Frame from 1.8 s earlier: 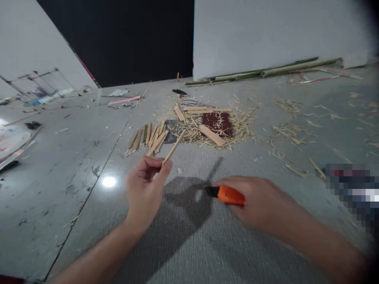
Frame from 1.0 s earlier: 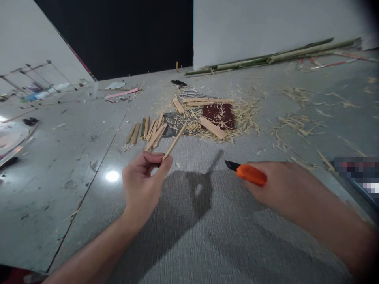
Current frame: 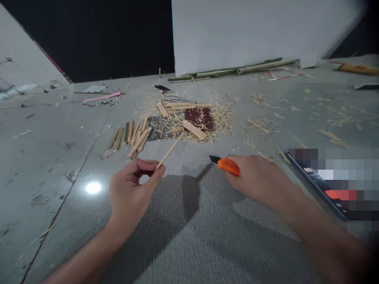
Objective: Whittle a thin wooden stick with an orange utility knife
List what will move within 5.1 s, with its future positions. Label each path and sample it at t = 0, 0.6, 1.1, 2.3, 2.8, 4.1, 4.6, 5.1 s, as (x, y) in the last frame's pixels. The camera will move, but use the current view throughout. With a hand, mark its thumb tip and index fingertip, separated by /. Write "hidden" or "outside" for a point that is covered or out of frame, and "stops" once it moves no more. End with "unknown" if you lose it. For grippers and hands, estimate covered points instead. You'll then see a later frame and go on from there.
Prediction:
thin wooden stick: (171, 150) (194, 174) (194, 174) (194, 175) (193, 178) (186, 207) (189, 202) (188, 202)
orange utility knife: (230, 166) (227, 164) (227, 162) (224, 162) (222, 164) (226, 176) (215, 245) (209, 245)
left hand: (163, 167)/(157, 170) (181, 185)/(177, 188) (182, 183)/(180, 185) (180, 184)/(179, 188) (180, 185)/(175, 192) (172, 231)/(177, 232) (175, 228)/(180, 232) (173, 230)/(181, 233)
right hand: (224, 171)/(228, 174) (210, 160)/(219, 173) (209, 161)/(221, 173) (205, 166)/(206, 160) (205, 167)/(206, 163) (215, 175)/(216, 168) (210, 246)/(197, 227) (202, 252)/(193, 230)

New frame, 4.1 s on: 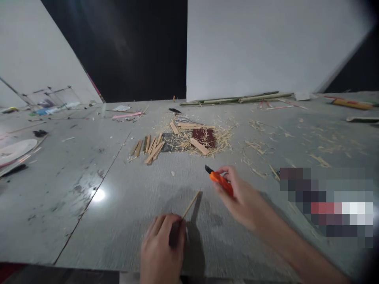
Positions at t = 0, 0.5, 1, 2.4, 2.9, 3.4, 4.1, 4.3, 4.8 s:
thin wooden stick: (190, 206) (192, 203) (192, 203) (190, 196) (191, 195) (188, 193) (192, 184) (194, 173) (188, 176)
orange utility knife: (222, 182) (211, 234) (206, 236) (223, 198) (208, 214) (205, 214) (217, 176) (224, 173) (212, 183)
left hand: (178, 223)/(182, 224) (180, 222)/(184, 226) (178, 223)/(184, 226) (180, 216)/(184, 224) (179, 214)/(186, 216) (179, 212)/(185, 218) (179, 199)/(182, 201) (183, 179)/(184, 178) (181, 166)/(183, 170)
right hand: (213, 180)/(215, 176) (207, 233)/(198, 221) (200, 239)/(194, 226) (217, 196)/(214, 185) (200, 214)/(198, 206) (195, 215)/(194, 207) (197, 164)/(201, 174) (203, 162)/(210, 174) (193, 177)/(199, 197)

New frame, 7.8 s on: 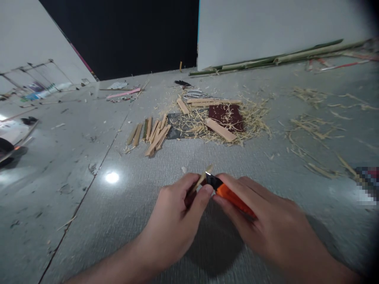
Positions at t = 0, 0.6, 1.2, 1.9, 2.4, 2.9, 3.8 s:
thin wooden stick: (200, 181) (199, 182) (197, 182) (197, 183) (203, 185) (211, 197) (220, 205)
orange utility knife: (235, 198) (233, 199) (231, 198) (233, 199) (261, 202) (261, 206) (259, 207)
left hand: (210, 185)/(205, 202) (210, 186)/(204, 204) (209, 187)/(203, 204) (207, 187)/(203, 204) (207, 191)/(210, 200) (215, 204)/(218, 212) (228, 201)/(222, 226)
right hand: (219, 199)/(215, 179) (220, 200)/(217, 180) (219, 196)/(216, 177) (223, 197)/(221, 176) (227, 179)/(223, 178) (224, 185)/(217, 180) (222, 186)/(220, 191)

